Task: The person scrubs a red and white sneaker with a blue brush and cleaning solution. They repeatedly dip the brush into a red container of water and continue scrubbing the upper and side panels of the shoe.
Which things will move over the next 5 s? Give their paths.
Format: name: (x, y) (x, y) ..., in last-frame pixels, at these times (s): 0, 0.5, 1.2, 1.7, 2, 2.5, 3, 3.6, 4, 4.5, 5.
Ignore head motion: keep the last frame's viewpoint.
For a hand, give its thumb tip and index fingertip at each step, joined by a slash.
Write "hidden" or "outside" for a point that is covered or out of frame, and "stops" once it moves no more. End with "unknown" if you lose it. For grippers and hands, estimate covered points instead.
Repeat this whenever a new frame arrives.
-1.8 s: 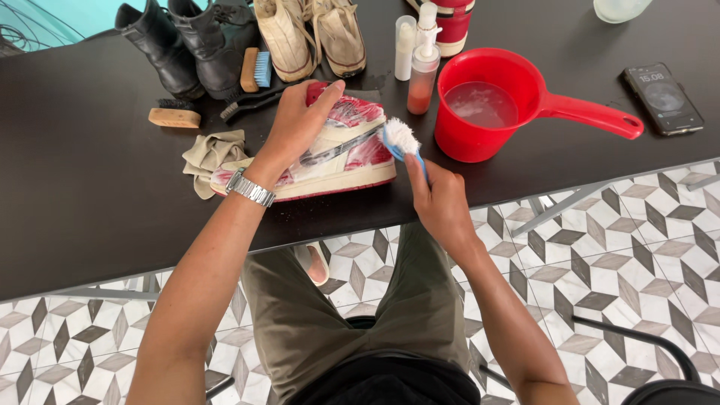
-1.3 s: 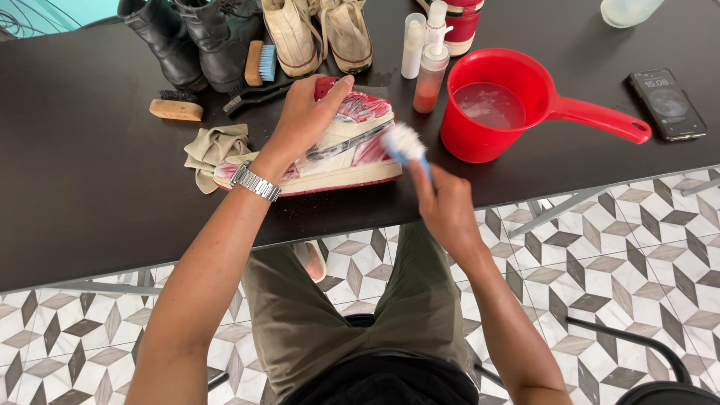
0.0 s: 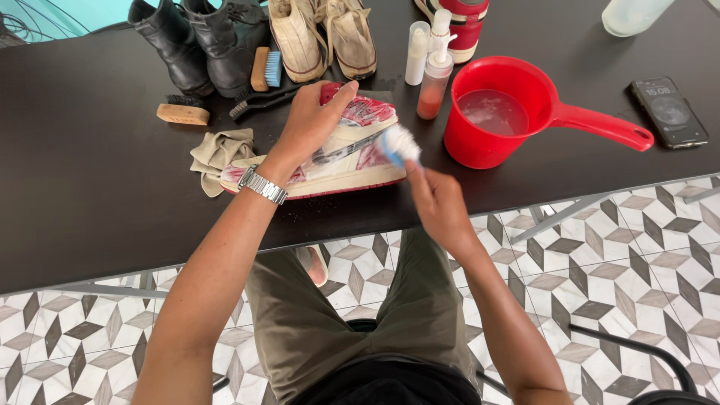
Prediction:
blue long-handled brush with white bristles: (413, 166) (411, 167) (424, 159) (422, 163) (423, 169) (422, 183) (419, 188) (399, 178) (420, 158) (400, 178) (400, 176)
right hand: (412, 163)/(426, 200) (410, 165)/(421, 203) (409, 169)/(417, 202) (410, 174)/(419, 208) (411, 177)/(419, 210) (419, 187)/(421, 225) (415, 189)/(420, 226) (396, 175)/(408, 207) (408, 166)/(417, 200) (396, 178)/(407, 211) (399, 174)/(412, 211)

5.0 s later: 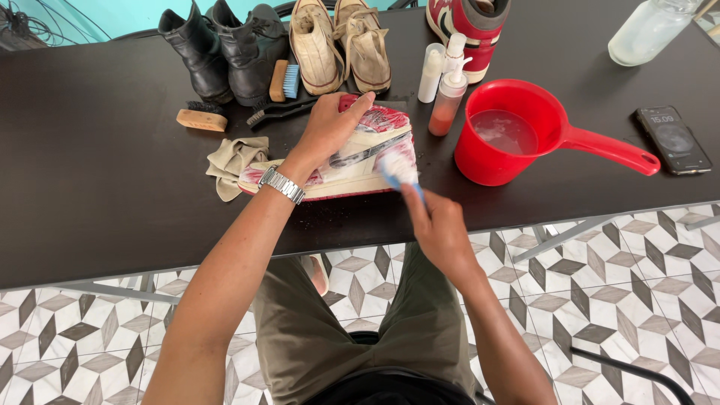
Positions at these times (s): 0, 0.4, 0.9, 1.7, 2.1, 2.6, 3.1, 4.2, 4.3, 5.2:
soapy red and white sneaker: (350, 156) (351, 155) (350, 155) (350, 156) (349, 156) (347, 157) (347, 176) (345, 166) stops
blue long-handled brush with white bristles: (413, 189) (418, 187) (411, 193) (408, 192) (433, 172) (432, 182) (448, 190) (425, 196) (438, 185) (433, 185)
left hand: (373, 100)/(355, 123) (373, 100)/(357, 123) (374, 99)/(357, 123) (373, 99)/(356, 122) (373, 100)/(358, 122) (368, 98)/(356, 121) (363, 124)/(353, 137) (356, 139)/(342, 157) stops
right hand: (412, 187)/(423, 224) (413, 188)/(421, 224) (411, 190)/(420, 223) (410, 189)/(415, 216) (419, 182)/(426, 213) (426, 188)/(429, 213) (441, 188)/(437, 190) (422, 190)/(424, 202) (426, 186)/(426, 199) (416, 191)/(420, 200)

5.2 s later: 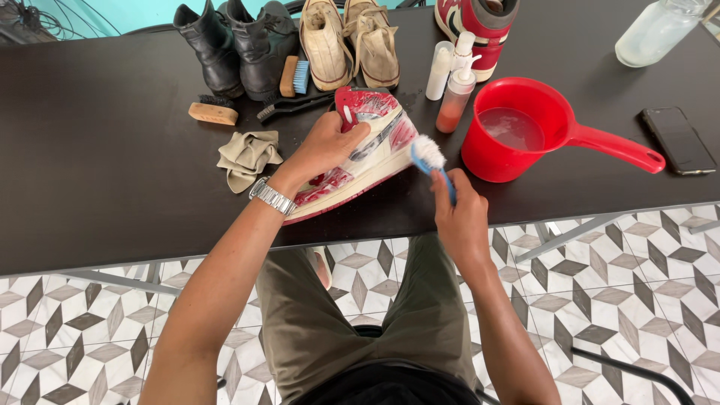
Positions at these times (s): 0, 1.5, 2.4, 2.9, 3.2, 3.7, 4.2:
blue long-handled brush with white bristles: (442, 178) (437, 173) (436, 178) (438, 173) (431, 176) (428, 154) (439, 147)
right hand: (425, 183)/(428, 192) (420, 181)/(425, 191) (421, 184)/(426, 192) (423, 180)/(426, 191) (426, 170)/(426, 187) (426, 147)/(429, 164) (433, 138)/(434, 160)

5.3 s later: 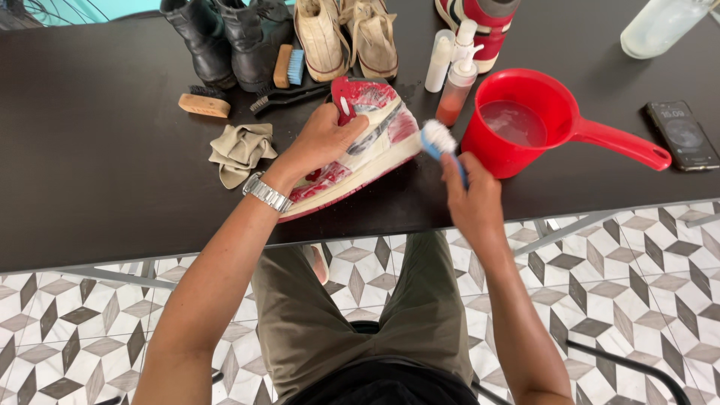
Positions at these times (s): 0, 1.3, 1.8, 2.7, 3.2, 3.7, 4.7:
blue long-handled brush with white bristles: (454, 162) (413, 187) (402, 197) (397, 210) (405, 199) (415, 188) (422, 177)
left hand: (367, 123)/(353, 140) (368, 127)/(353, 139) (365, 130)/(348, 143) (383, 147)/(356, 156) (382, 147)/(356, 156) (379, 146)/(354, 156) (370, 121)/(350, 150)
right hand: (441, 163)/(442, 180) (400, 190)/(408, 200) (392, 206)/(401, 208) (388, 212)/(401, 212) (390, 210)/(404, 205) (397, 203)/(411, 197) (407, 181)/(412, 186)

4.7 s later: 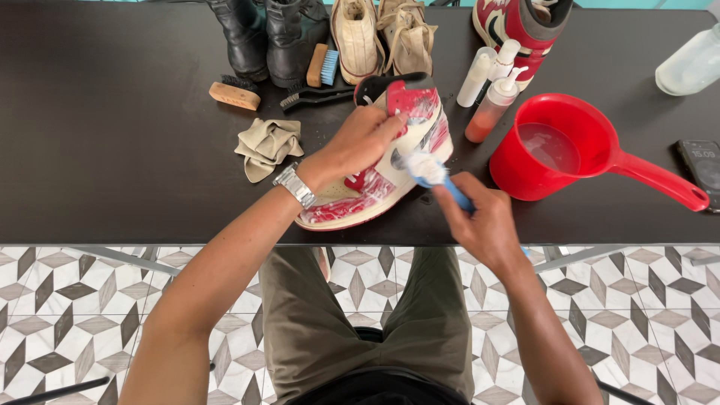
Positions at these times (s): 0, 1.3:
blue long-handled brush with white bristles: (452, 190) (459, 126)
left hand: (406, 128)/(382, 154) (393, 117)/(382, 154)
right hand: (437, 192)/(441, 198) (449, 127)/(454, 154)

